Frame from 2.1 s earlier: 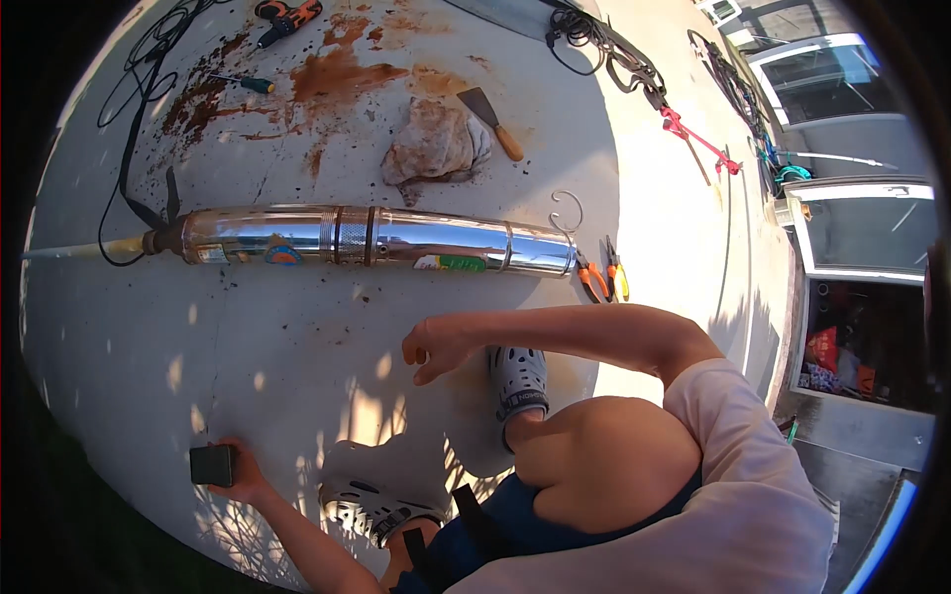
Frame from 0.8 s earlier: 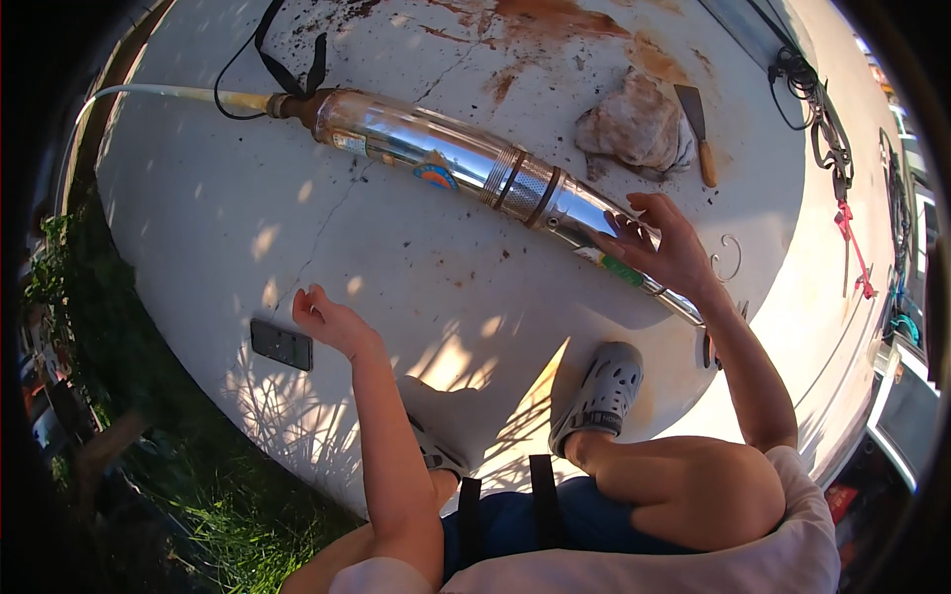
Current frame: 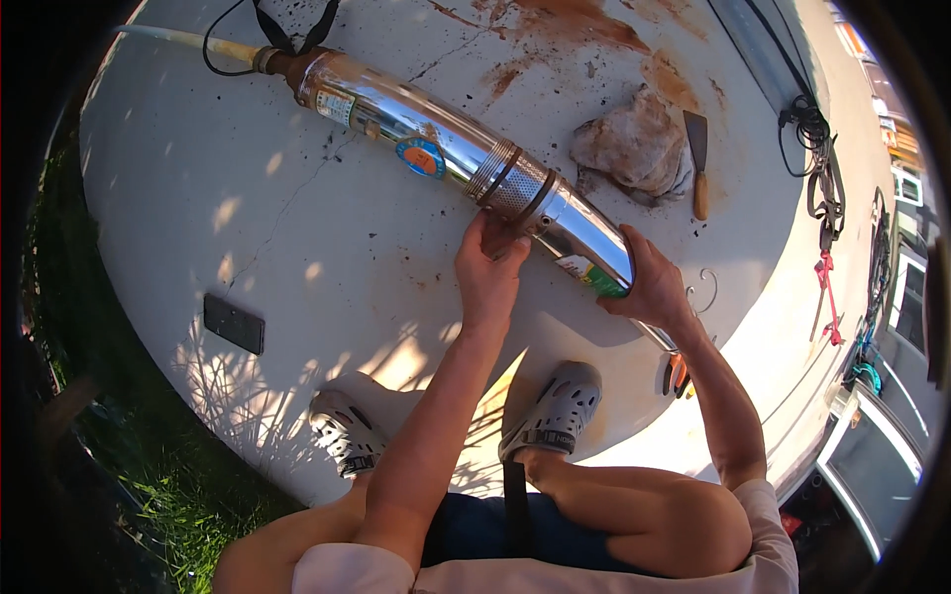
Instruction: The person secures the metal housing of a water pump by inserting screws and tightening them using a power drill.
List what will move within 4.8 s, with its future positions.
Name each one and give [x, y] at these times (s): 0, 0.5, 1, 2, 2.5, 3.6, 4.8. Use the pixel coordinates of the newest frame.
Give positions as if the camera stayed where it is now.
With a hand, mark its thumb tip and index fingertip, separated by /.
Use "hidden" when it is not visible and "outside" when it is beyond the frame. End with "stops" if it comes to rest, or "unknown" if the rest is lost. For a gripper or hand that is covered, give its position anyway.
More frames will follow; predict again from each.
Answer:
stainless steel water pump: [505, 181] [520, 175] [527, 168] [528, 169] [520, 175] [488, 174] [483, 194]
left hand: [520, 237]/[495, 206] [543, 243]/[508, 202] [552, 246]/[509, 197] [553, 250]/[507, 196] [412, 156]/[394, 99] [409, 151]/[457, 106] [405, 164]/[452, 114]
right hand: [608, 304]/[622, 228] [616, 297]/[626, 222] [623, 292]/[627, 218] [624, 292]/[627, 219] [617, 294]/[622, 220] [599, 336]/[648, 305] [670, 255]/[675, 245]

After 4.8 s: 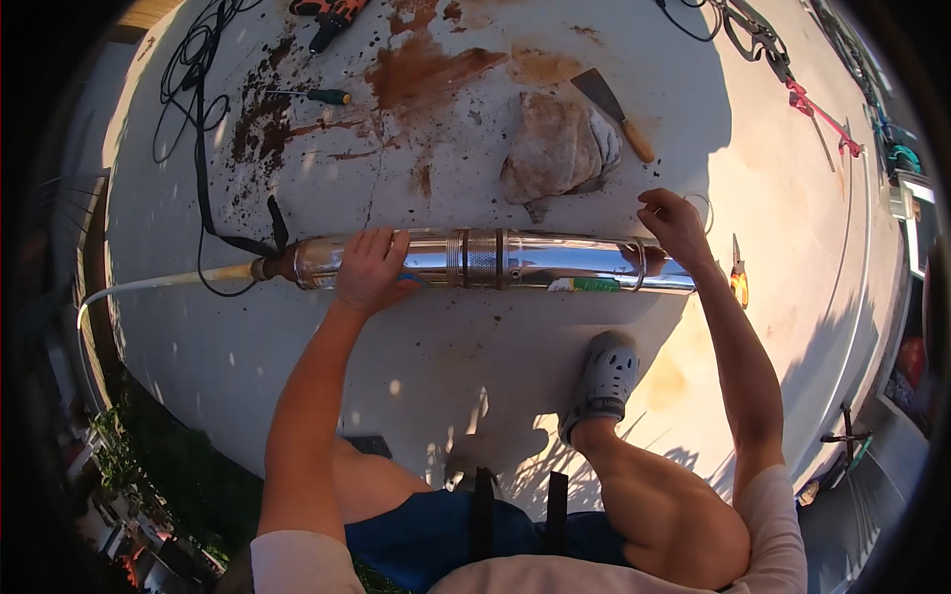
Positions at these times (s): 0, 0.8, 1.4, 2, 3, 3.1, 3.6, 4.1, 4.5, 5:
small metal screw: hidden hidden hidden hidden hidden hidden [522, 322] [517, 269] [513, 230] [515, 237]
small metal screw: hidden hidden hidden hidden hidden hidden [509, 322] [460, 333] [439, 333] [466, 317]
left hand: [406, 279]/[407, 231] [418, 278]/[409, 232] [364, 262]/[355, 224] [363, 295]/[342, 285] [468, 319]/[460, 310] [512, 331]/[503, 318] [519, 326]/[512, 305] [457, 328]/[451, 310] [427, 332]/[427, 314] [457, 319]/[458, 298]
right hand: [643, 212]/[644, 198] [571, 286]/[566, 262] [593, 273]/[586, 220] [591, 276]/[585, 229] [574, 285]/[579, 227] [563, 294]/[565, 245] [537, 334]/[528, 323] [534, 233]/[533, 227] [522, 231]/[521, 225] [528, 236]/[523, 234]

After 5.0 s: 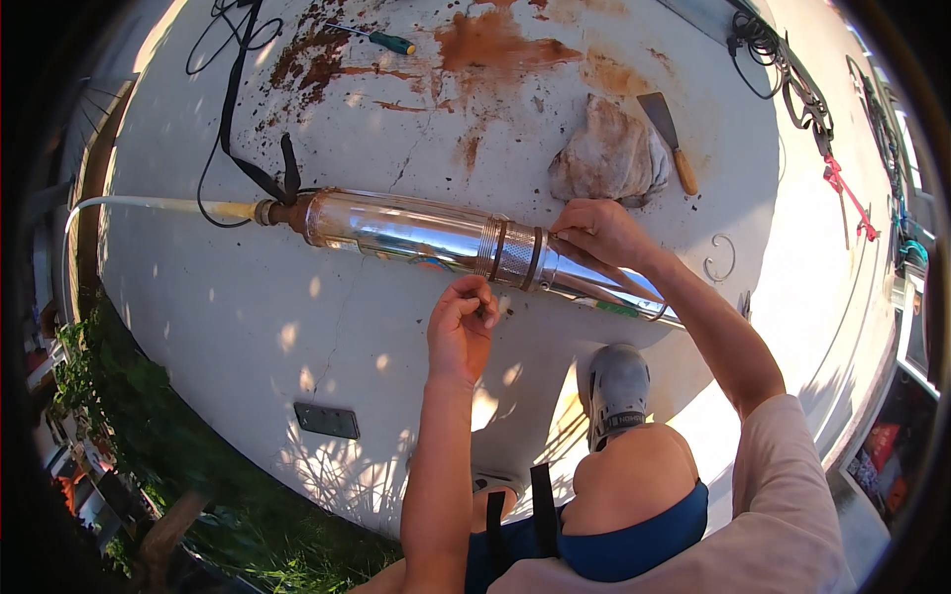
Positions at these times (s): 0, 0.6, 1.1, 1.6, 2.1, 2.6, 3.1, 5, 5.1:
small metal screw: [483, 304] [495, 316] hidden hidden hidden hidden [547, 304] [559, 280] [558, 280]
left hand: [474, 305]/[479, 283] [486, 310]/[489, 289] [492, 311]/[496, 286] [499, 312]/[500, 286] [506, 312]/[508, 283] [531, 308]/[535, 263] [523, 298]/[547, 282] [556, 279]/[548, 288] [556, 279]/[548, 288]
right hand: [565, 237]/[559, 234] [563, 228]/[558, 225] [561, 238]/[562, 232] [565, 238]/[561, 232] [562, 236]/[566, 228] [542, 323]/[535, 310] [557, 320]/[555, 310] [567, 279]/[562, 263] [567, 279]/[562, 263]

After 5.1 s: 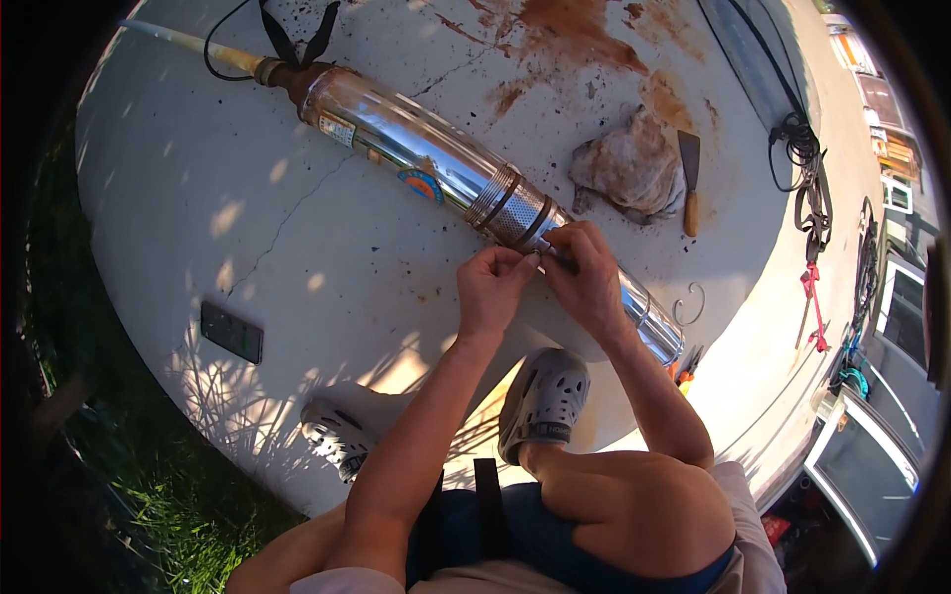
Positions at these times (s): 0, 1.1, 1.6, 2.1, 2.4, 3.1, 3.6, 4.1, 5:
orange and black cordless drill: outside outside outside outside [687, 164] [571, 375] [600, 372] [514, 384] [516, 378]
left hand: [536, 257]/[523, 264] [463, 131]/[445, 136] [470, 133]/[456, 138] [465, 132]/[447, 136] [459, 114]/[437, 122] [526, 406]/[549, 374] [546, 445]/[582, 401] [454, 114]/[440, 106] [458, 120]/[435, 122]
right hand: [550, 260]/[553, 241] outside outside outside [770, 167]/[753, 153] [682, 341]/[619, 310] [547, 385]/[574, 344] [486, 412]/[565, 344] [491, 400]/[571, 336]

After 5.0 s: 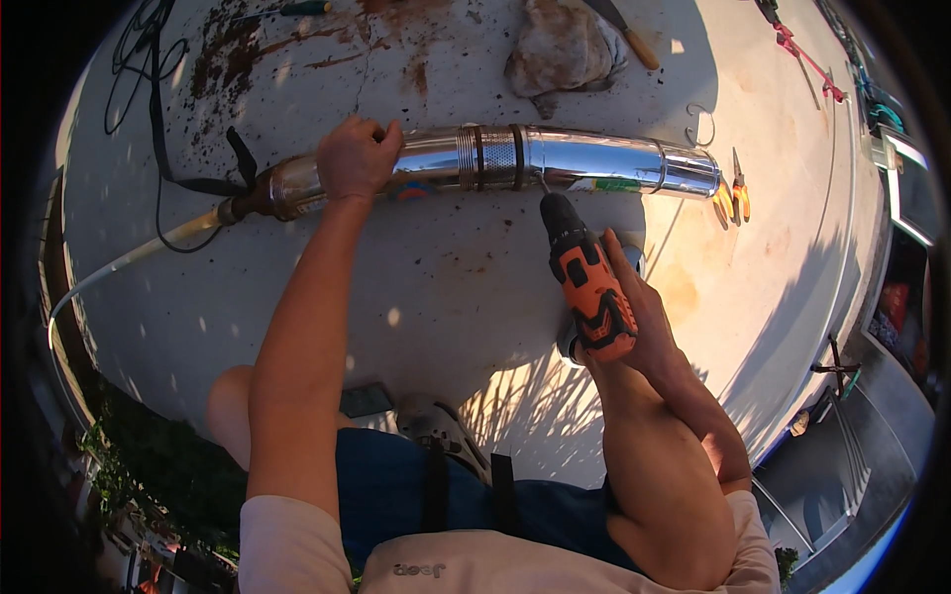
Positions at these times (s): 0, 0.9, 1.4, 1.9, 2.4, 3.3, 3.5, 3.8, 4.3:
orange and black cordless drill: [590, 288] [589, 283] [592, 277] [597, 274] [624, 262] [616, 264] [611, 262] [610, 266] [685, 232]
right hand: [584, 317]/[611, 227] [574, 319]/[607, 221] [577, 315]/[609, 221] [576, 310]/[596, 242] [595, 303]/[605, 269] [592, 306]/[602, 275] [590, 309]/[597, 276] [589, 311]/[596, 267] [643, 261]/[636, 224]

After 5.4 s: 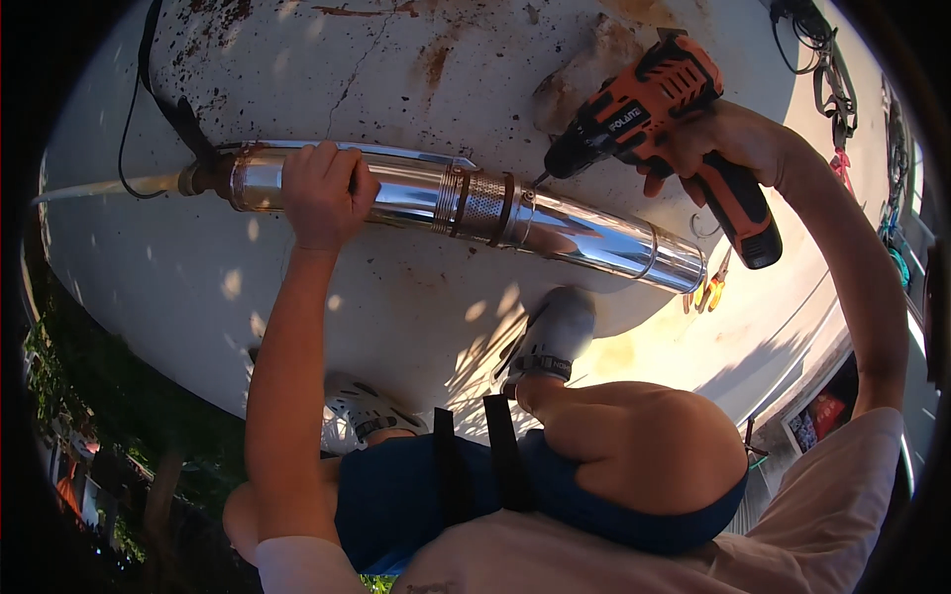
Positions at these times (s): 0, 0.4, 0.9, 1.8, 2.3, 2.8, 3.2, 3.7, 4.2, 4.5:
orange and black cordless drill: [661, 116] [660, 117] [659, 120] [647, 107] [655, 118] [658, 123] [636, 101] [642, 111] [635, 117] [721, 139]
right hand: [679, 167]/[647, 161] [693, 167]/[648, 157] [687, 172]/[645, 158] [683, 159]/[640, 156] [682, 174]/[648, 163] [685, 182]/[647, 170] [670, 155]/[638, 152] [666, 172]/[633, 163] [662, 169]/[636, 159] [749, 215]/[711, 183]

